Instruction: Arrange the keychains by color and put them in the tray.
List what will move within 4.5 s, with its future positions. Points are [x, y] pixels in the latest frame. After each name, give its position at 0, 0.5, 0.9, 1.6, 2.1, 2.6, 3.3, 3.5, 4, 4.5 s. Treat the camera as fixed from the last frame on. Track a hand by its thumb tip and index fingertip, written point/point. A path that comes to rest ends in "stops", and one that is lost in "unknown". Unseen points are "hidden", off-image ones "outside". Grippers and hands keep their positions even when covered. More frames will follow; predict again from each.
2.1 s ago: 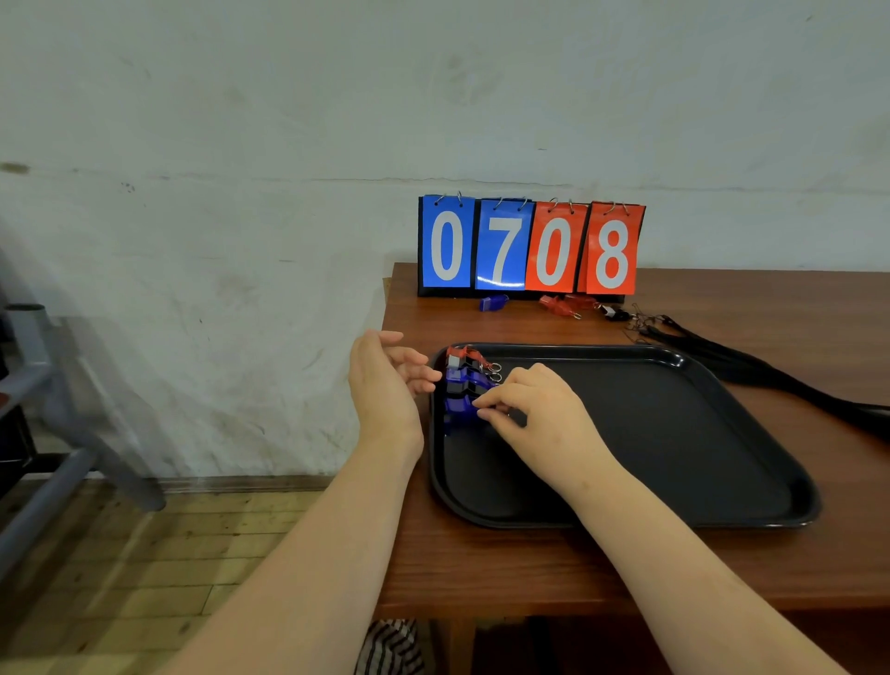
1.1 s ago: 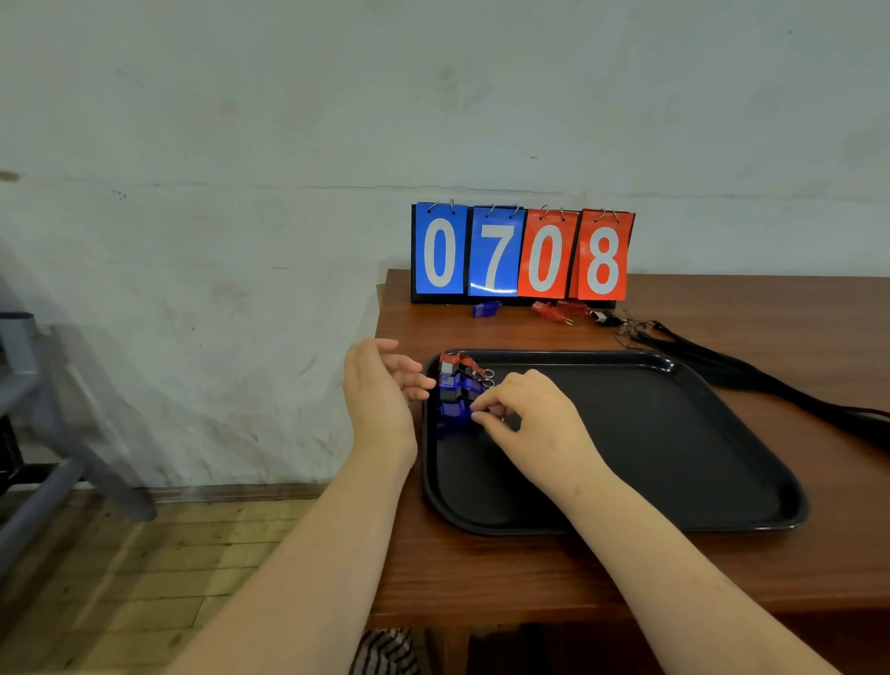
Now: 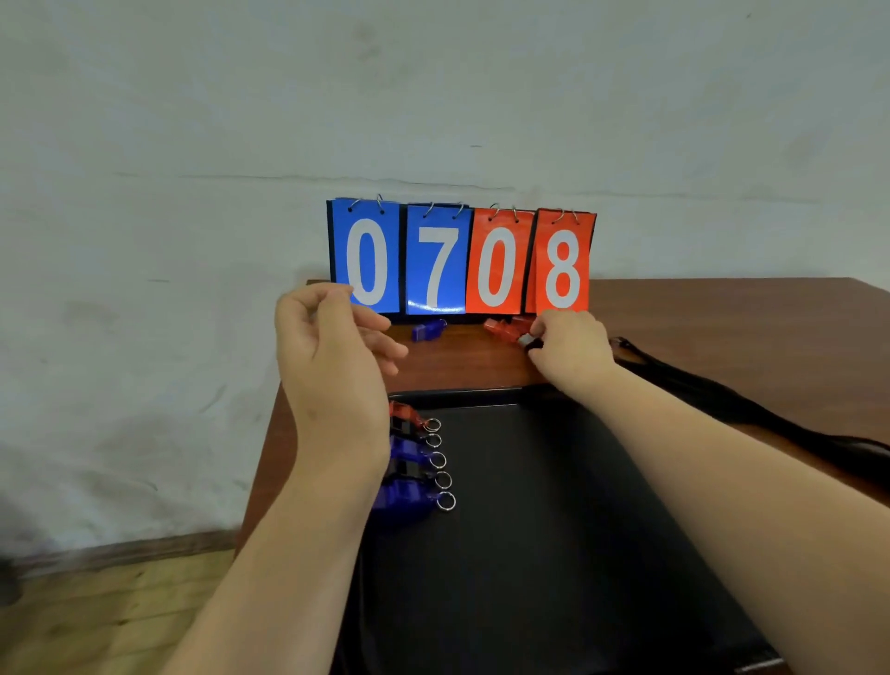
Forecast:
black whistle keychain: [531, 341] [487, 337] [476, 338] [373, 336] [297, 355] [352, 360] [361, 353] [364, 351] [371, 346] [347, 350]
red whistle keychain: [502, 330] [502, 330] [497, 336] [398, 341] [360, 352] [383, 350] [410, 363] [404, 348] [395, 344] [369, 343]
blue whistle keychain: [428, 330] [428, 330] [428, 330] [428, 330] [427, 335] [465, 333] [393, 380] [383, 369] [376, 369] [353, 366]
red whistle keychain: [524, 324] [524, 324] [524, 324] [524, 324] [524, 324] [524, 324] [524, 324] [524, 324] [523, 326] [520, 352]
left hand: [334, 296]/[351, 288] [335, 299]/[354, 291] [332, 298]/[348, 291] [374, 311]/[386, 309] [338, 324]/[333, 319] [331, 314]/[363, 312] [414, 341]/[416, 334] [403, 323]/[411, 320] [388, 318]/[398, 320] [361, 324]/[369, 324]
right hand: [528, 339]/[535, 332] [484, 342]/[488, 328] [472, 344]/[478, 331] [358, 347]/[378, 314] [409, 336]/[411, 315] [471, 338]/[474, 326] [473, 303]/[468, 298] [521, 319]/[523, 296] [517, 330]/[524, 312] [513, 358]/[517, 347]

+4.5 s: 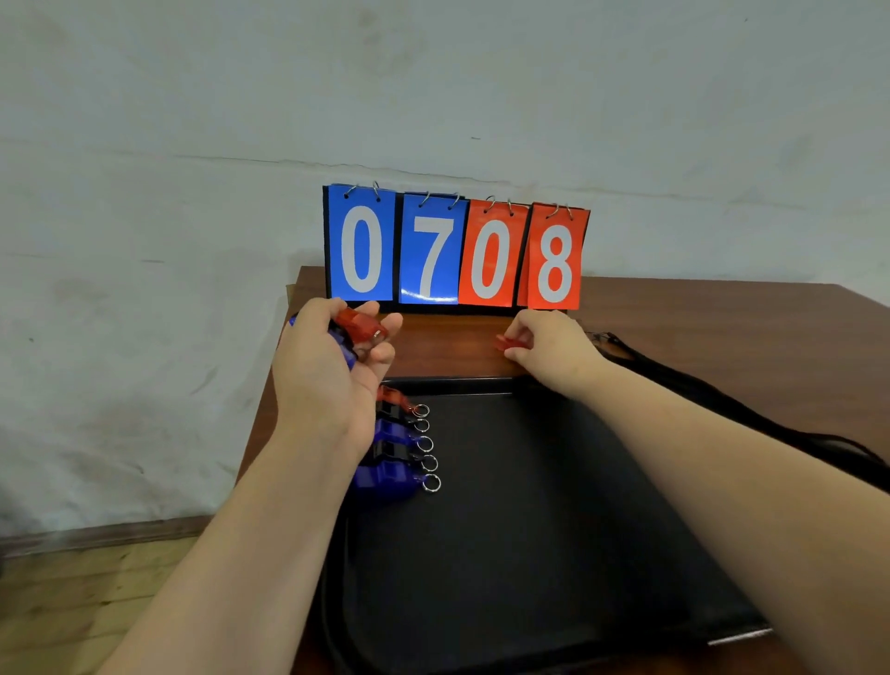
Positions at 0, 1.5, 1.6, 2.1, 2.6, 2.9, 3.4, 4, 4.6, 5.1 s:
black whistle keychain: [338, 333] [214, 473] [216, 473] [210, 479] [206, 481] [209, 478] [206, 480] [211, 477] [204, 478] [219, 476]
red whistle keychain: [360, 327] hidden hidden [282, 528] [281, 530] [283, 526] [281, 529] [285, 526] [279, 527] [273, 519]
blue whistle keychain: [343, 349] [225, 496] [224, 496] [217, 503] [213, 506] [215, 502] [212, 505] [218, 501] [207, 503] [245, 550]
red whistle keychain: [510, 344] [388, 531] [395, 523] [387, 543] [389, 546] [396, 542] [386, 561] [375, 547] [371, 587] outside
left hand: [353, 308]/[361, 308] [255, 480]/[265, 475] [255, 479]/[265, 469] [250, 472]/[261, 473] [249, 467]/[256, 471] [246, 468]/[258, 468] [245, 467]/[257, 473] [247, 467]/[261, 471] [244, 466]/[260, 466] [254, 493]/[289, 496]
right hand: [503, 349]/[508, 339] [397, 505]/[390, 503] [411, 498]/[400, 498] [398, 519]/[386, 505] [399, 516]/[403, 507] [413, 502]/[414, 495] [391, 549]/[401, 534] [407, 513]/[394, 483] [411, 507]/[402, 459] [240, 624]/[246, 548]

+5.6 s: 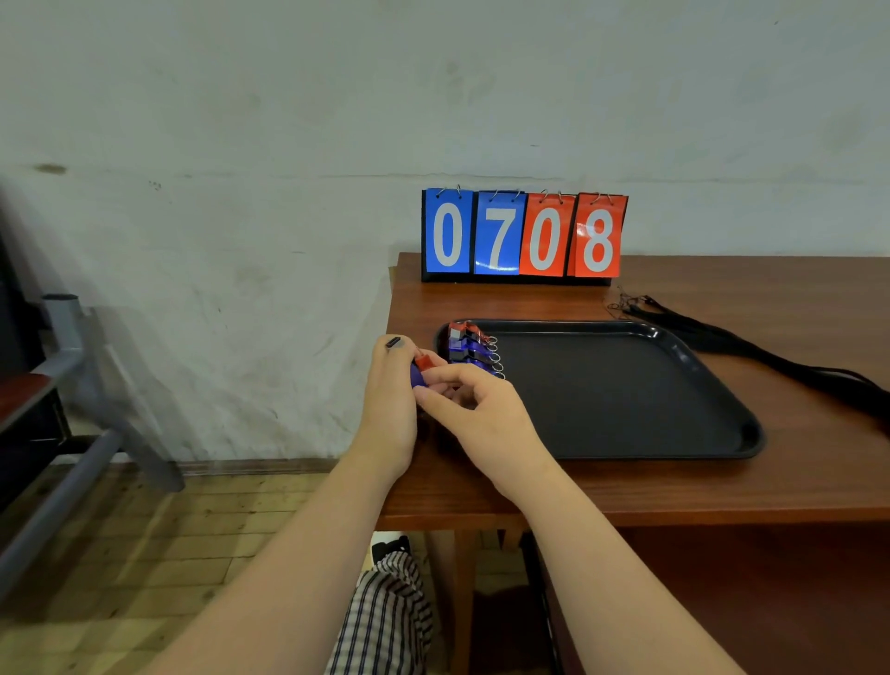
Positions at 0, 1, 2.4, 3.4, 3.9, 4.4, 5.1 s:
black whistle keychain: [394, 342] [374, 345] [374, 346] [372, 346] [374, 345] [378, 351] [421, 359]
red whistle keychain: [423, 363] [414, 374] [412, 375] [412, 375] [412, 376] [415, 376] [448, 387]
blue whistle keychain: [417, 377] [532, 345] [497, 377] [470, 399] stops
left hand: [416, 342]/[435, 357] [385, 334]/[408, 354] [381, 336]/[408, 355] [380, 337]/[407, 354] [381, 337]/[408, 354] [394, 338]/[406, 342] [440, 355]/[458, 345]
right hand: [419, 390]/[420, 372] [540, 340]/[530, 336] [486, 384]/[496, 368] [478, 398]/[476, 388] [483, 390]/[476, 380] [480, 391]/[476, 374] [462, 392]/[464, 378]

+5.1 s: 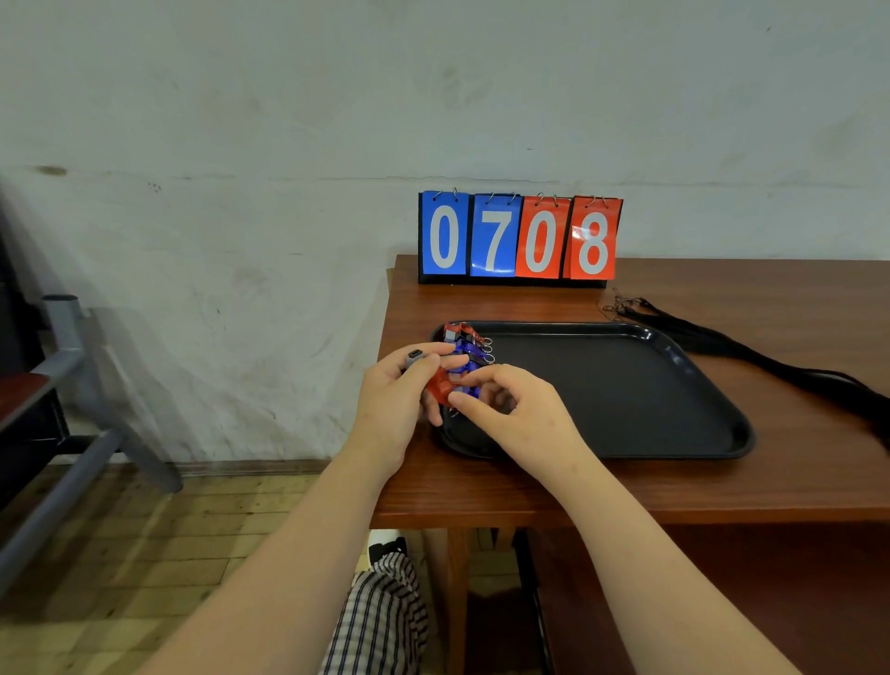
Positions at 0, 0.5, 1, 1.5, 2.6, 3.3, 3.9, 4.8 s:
black whistle keychain: [414, 359] [429, 365] [398, 354] [395, 354] [390, 353] [390, 353] [390, 353] [419, 356]
red whistle keychain: [441, 387] [453, 392] [487, 352] [470, 403] stops
left hand: [433, 355]/[451, 346] [450, 362]/[467, 350] [416, 344]/[424, 325] [410, 343]/[422, 328] [405, 343]/[415, 327] [407, 344]/[419, 327] [406, 345]/[418, 329] [405, 331]/[442, 339]
right hand: [455, 392]/[457, 378] [453, 405]/[460, 389] [497, 365]/[495, 355] [488, 405]/[484, 391] [482, 411]/[473, 395] [484, 407]/[468, 390] [483, 401]/[470, 370] [417, 369]/[422, 355]

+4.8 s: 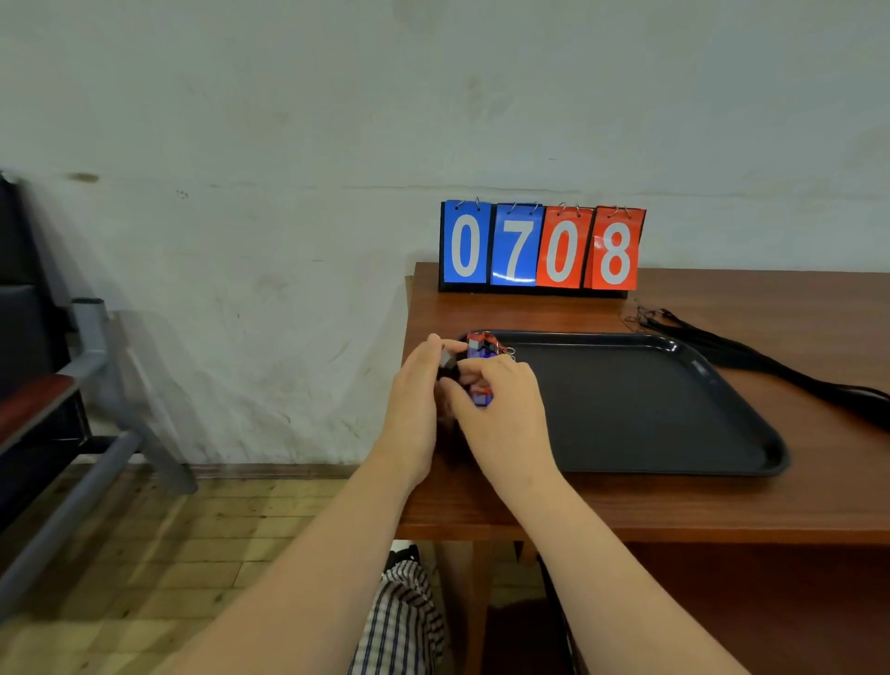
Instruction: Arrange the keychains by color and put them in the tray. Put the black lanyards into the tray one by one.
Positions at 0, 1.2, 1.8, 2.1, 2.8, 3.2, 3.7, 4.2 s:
black whistle keychain: [448, 366] [504, 434] [493, 429] stops
bunch of black lanyards: [779, 373] [779, 373] [779, 373] [779, 373] [779, 373] [779, 373] [857, 385] [724, 346]
left hand: [435, 341]/[471, 349] [416, 338]/[448, 351] [422, 344]/[454, 365] [423, 345]/[453, 368] [580, 284]/[579, 302] [703, 332]/[713, 296] [719, 356]/[725, 337] [624, 325]/[626, 318]
right hand: [446, 379]/[451, 364] [519, 442]/[516, 420] [518, 434]/[500, 419] [522, 431]/[502, 418] [631, 369]/[625, 352] [724, 357]/[762, 318] [750, 353]/[764, 348] [755, 354]/[747, 351]

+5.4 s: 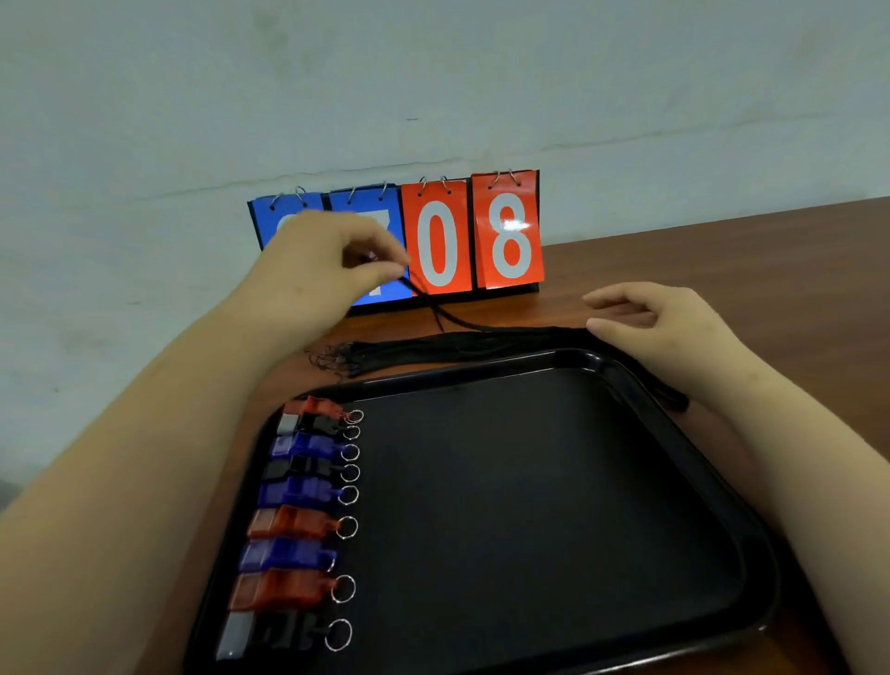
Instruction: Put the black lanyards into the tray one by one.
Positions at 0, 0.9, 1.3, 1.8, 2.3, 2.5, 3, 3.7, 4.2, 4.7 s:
single black lanyard: [445, 315] [496, 321] [485, 368] [486, 380] [487, 389] stops
left hand: [402, 264]/[412, 262] [367, 334]/[375, 334] [359, 386]/[366, 389] [364, 405]/[360, 401] [366, 410]/[367, 405] [368, 410]/[364, 406] [367, 409]/[365, 401] [368, 337]/[368, 339] [367, 362]/[370, 361] [357, 361]/[353, 363]
right hand: [591, 322]/[582, 299] [586, 309]/[574, 306] [583, 341]/[589, 344] [588, 347]/[594, 347] [589, 355]/[595, 358] [587, 355]/[594, 357] [583, 358]/[595, 359] [575, 346]/[585, 344] stops

